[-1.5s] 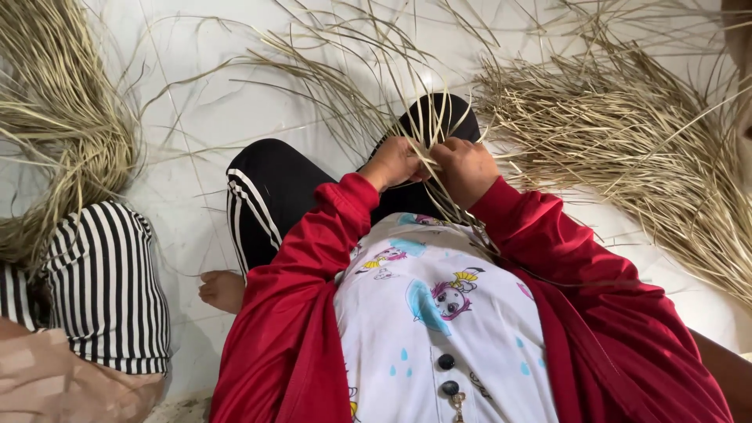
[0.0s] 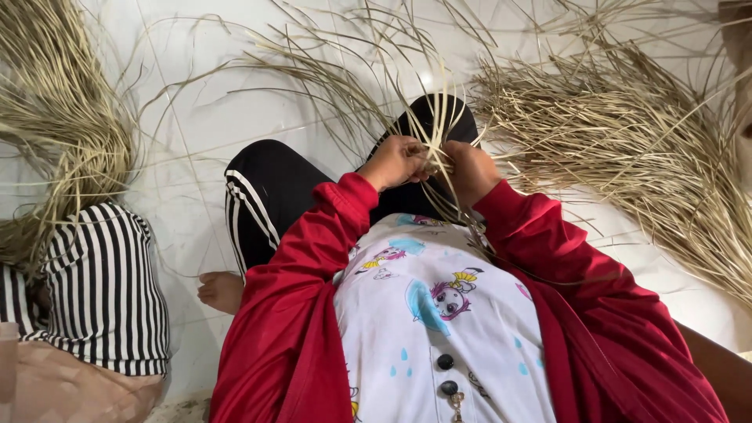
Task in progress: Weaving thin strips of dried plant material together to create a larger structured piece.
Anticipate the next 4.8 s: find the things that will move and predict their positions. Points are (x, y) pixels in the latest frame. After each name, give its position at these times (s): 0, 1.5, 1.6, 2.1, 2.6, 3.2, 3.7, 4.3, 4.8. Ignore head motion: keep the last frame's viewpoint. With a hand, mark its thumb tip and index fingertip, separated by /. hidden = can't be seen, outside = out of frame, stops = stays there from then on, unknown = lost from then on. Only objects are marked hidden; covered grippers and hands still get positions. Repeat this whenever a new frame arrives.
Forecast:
small woven straw piece with long loose strands: (431, 157) (423, 144) (425, 144) (426, 147) (431, 155) (433, 146) (439, 142) (434, 143) (431, 153)
left hand: (425, 159)/(426, 156) (428, 153)/(426, 158) (427, 151)/(428, 157) (424, 145)/(425, 155) (425, 156)/(426, 154) (429, 159)/(428, 167) (440, 142)/(421, 159) (446, 143)/(419, 159) (444, 150)/(431, 149)
right hand: (438, 173)/(444, 165) (437, 145)/(442, 147) (437, 142)/(438, 140) (438, 145)/(443, 147) (444, 171)/(450, 172) (444, 131)/(443, 141) (464, 133)/(464, 135) (448, 169)/(453, 166) (440, 179)/(442, 174)

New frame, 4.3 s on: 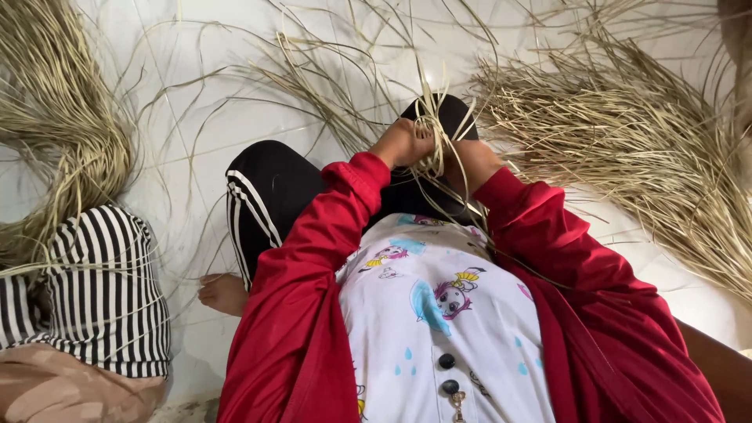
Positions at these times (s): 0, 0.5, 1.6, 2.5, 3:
small woven straw piece with long loose strands: (431, 141) (428, 151) (421, 155) (416, 142) (424, 145)
left hand: (444, 142)/(417, 158) (442, 148)/(429, 148) (361, 42)/(363, 73) (404, 145)/(407, 146) (407, 145)/(406, 150)
right hand: (446, 167)/(451, 165) (438, 177)/(440, 172) (532, 254)/(539, 258) (461, 93)/(484, 121) (423, 171)/(442, 139)

